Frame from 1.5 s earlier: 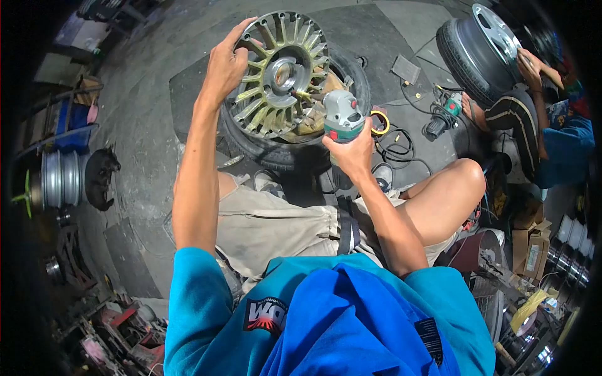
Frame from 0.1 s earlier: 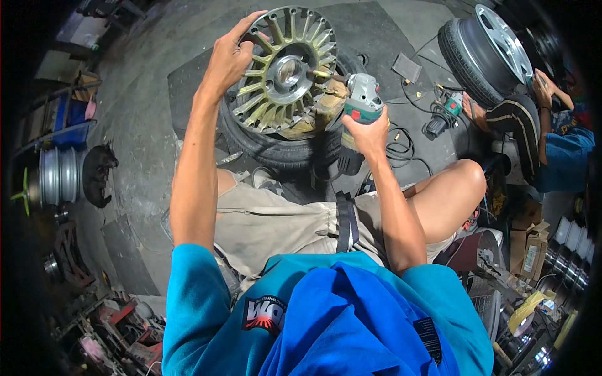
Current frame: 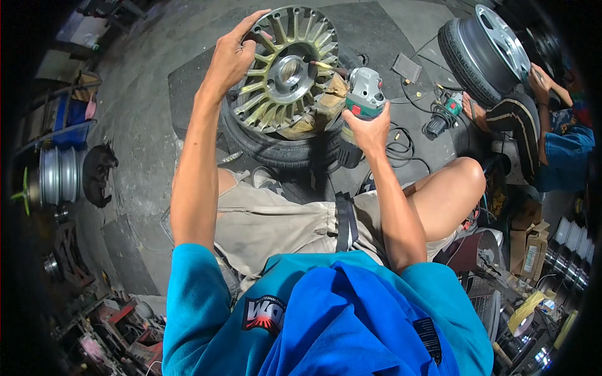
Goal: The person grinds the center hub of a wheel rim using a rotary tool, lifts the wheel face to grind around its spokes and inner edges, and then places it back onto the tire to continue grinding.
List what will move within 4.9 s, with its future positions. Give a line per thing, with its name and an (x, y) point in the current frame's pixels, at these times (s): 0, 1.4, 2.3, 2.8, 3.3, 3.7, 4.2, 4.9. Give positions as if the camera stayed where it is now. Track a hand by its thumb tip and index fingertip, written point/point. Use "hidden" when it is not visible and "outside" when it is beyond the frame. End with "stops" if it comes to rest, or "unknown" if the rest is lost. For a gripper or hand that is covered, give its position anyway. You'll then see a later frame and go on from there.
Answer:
gold and silver multi-spoke wheel face: (286, 70) (286, 71) (287, 70) (300, 67) (285, 67) (271, 76) (288, 70) (284, 72)
green and silver rotary grinder with taped body: (362, 110) (345, 145) (328, 142) (355, 128) (350, 125) (350, 123) (340, 119) (351, 122)
left hand: (248, 43)/(267, 12) (244, 47)/(265, 14) (241, 50)/(260, 17) (274, 34)/(295, 5) (249, 33)/(260, 10) (227, 52)/(233, 35) (246, 40)/(257, 20) (240, 43)/(249, 23)
right hand: (344, 112)/(373, 101) (332, 140)/(351, 131) (314, 142)/(324, 129) (342, 127)/(364, 117) (335, 126)/(362, 117) (335, 125)/(364, 111) (327, 128)/(354, 108) (336, 127)/(363, 112)

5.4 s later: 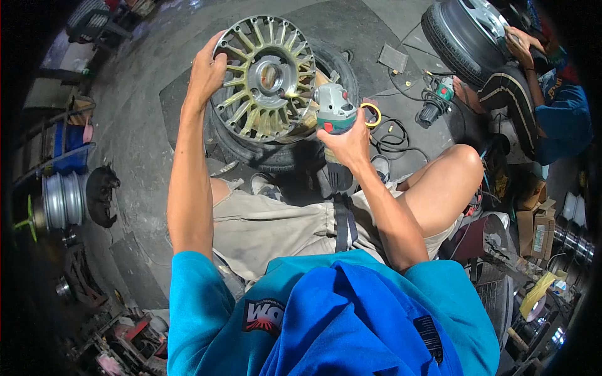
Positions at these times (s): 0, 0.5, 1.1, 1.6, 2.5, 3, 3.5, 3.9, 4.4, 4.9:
gold and silver multi-spoke wheel face: (265, 78) (280, 74) (255, 94) (254, 86) (269, 77) (266, 77) (264, 79) stops
green and silver rotary grinder with taped body: (336, 124) (354, 131) (359, 133) (335, 125) (342, 125) (333, 126) stops
left hand: (221, 56)/(226, 34) (267, 46)/(253, 22) (221, 68)/(220, 47) (227, 48)/(222, 37) (245, 36)/(249, 21) (241, 37)/(246, 22) (236, 39)/(240, 26) (234, 39)/(234, 26) (229, 43)/(232, 32) (227, 44)/(231, 35)
right hand: (320, 130)/(350, 112) (339, 128)/(366, 114) (345, 131)/(369, 116) (319, 130)/(347, 110) (328, 126)/(354, 109) (319, 129)/(348, 115) stops

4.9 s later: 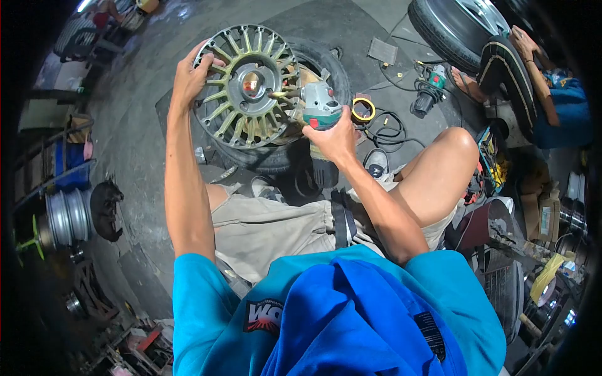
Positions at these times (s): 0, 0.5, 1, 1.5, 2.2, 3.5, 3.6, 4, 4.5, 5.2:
gold and silver multi-spoke wheel face: (248, 86) (247, 87) (247, 88) (247, 87) (248, 87) (251, 84) (252, 82) (253, 81) (276, 77) (269, 76)
green and silver rotary grinder with taped body: (322, 120) (328, 117) (322, 117) (317, 122) (317, 119) (322, 121) (324, 119) (327, 125) (334, 123) (338, 132)
left hand: (211, 53)/(215, 43) (209, 55)/(212, 46) (210, 55)/(213, 45) (208, 55)/(212, 46) (212, 53)/(215, 43) (220, 48)/(222, 33) (222, 47)/(224, 32) (227, 46)/(229, 30) (284, 29)/(277, 10) (242, 92)/(227, 51)
right hand: (306, 127)/(337, 108) (313, 126)/(341, 104) (309, 127)/(335, 106) (301, 133)/(329, 110) (301, 129)/(330, 106) (306, 132)/(334, 105) (306, 128)/(335, 103) (311, 131)/(339, 108) (317, 124)/(348, 105) (327, 131)/(350, 114)

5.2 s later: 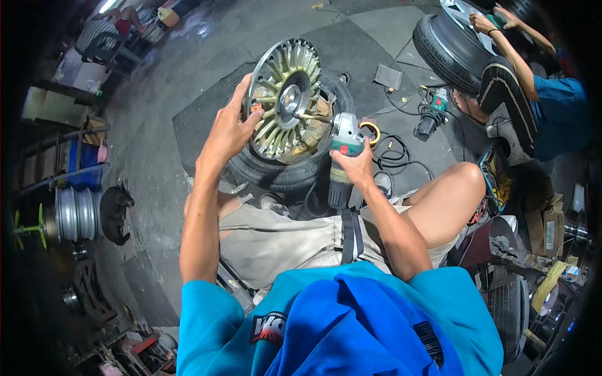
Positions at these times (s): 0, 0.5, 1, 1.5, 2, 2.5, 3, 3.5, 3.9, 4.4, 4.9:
gold and silver multi-spoke wheel face: (285, 98) (290, 100) (277, 109) (264, 107) (265, 105) (268, 104) stops
green and silver rotary grinder with taped body: (345, 152) (345, 153) (339, 162) (336, 144) (336, 135) stops
left hand: (261, 110)/(249, 73) (270, 137)/(254, 82) (257, 73)/(258, 52) (235, 83)/(229, 68) (240, 82)/(232, 62) (244, 81)/(237, 61) unknown
right hand: (335, 151)/(356, 136) (333, 153)/(357, 140) (326, 165)/(342, 151) (322, 147)/(349, 129) (323, 139)/(349, 123) (323, 140)/(351, 124) (322, 139)/(350, 121) (319, 140)/(348, 126) (320, 144)/(345, 124) stops

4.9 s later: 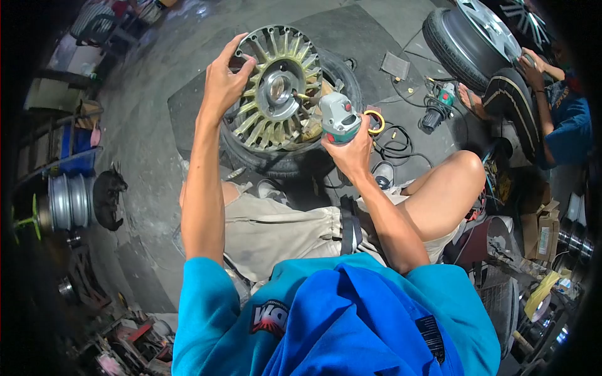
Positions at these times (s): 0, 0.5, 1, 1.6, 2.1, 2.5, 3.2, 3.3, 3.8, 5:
gold and silver multi-spoke wheel face: (275, 88) (280, 88) (284, 87) (291, 82) (294, 83) (296, 83) (293, 83) (292, 83) (291, 86) (309, 85)
green and silver rotary grinder with taped body: (340, 128) (351, 129) (357, 129) (352, 143) (348, 150) (350, 148) (339, 152) (341, 150) (346, 148) (352, 150)
left hand: (253, 61)/(248, 36) (269, 56)/(266, 27) (277, 53)/(277, 25) (292, 44)/(294, 16) (297, 44)/(300, 16) (298, 46)/(300, 17) (285, 47)/(284, 18) (284, 48)/(281, 20) (282, 50)/(278, 23) (295, 64)/(286, 36)
right hand: (325, 137)/(352, 117) (334, 135)/(365, 113) (344, 128)/(367, 114) (338, 142)/(362, 125) (335, 148)/(353, 135) (337, 146)/(350, 135) (331, 148)/(335, 142) (331, 146)/(333, 142) (336, 142)/(338, 137) (341, 147)/(355, 138)

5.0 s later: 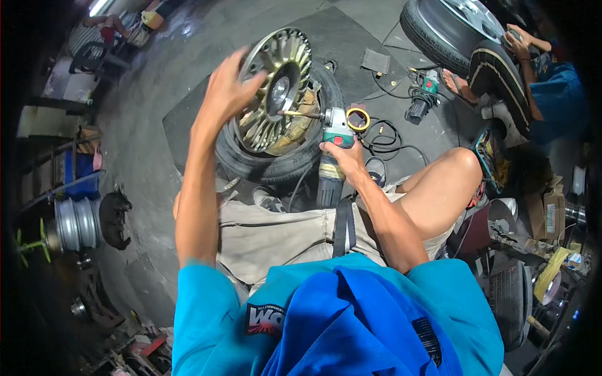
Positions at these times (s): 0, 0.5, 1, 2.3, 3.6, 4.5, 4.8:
gold and silver multi-spoke wheel face: (277, 90) (245, 103) (253, 91) (240, 90) (235, 95) stops
green and silver rotary grinder with taped body: (335, 149) (340, 145) (320, 133) (305, 118) (304, 120) (302, 124) (295, 115)
left hand: (260, 73)/(250, 48) (219, 95)/(213, 102) (233, 68)/(220, 67) (228, 66)/(219, 53) (216, 71)/(206, 67) (218, 71)/(208, 64) (221, 71)/(208, 60)
right hand: (322, 146)/(338, 136) (326, 144)/(345, 128) (305, 138)/(330, 118) (288, 124)/(316, 105) (289, 126)/(314, 106) (285, 130)/(313, 110) (281, 128)/(305, 101)

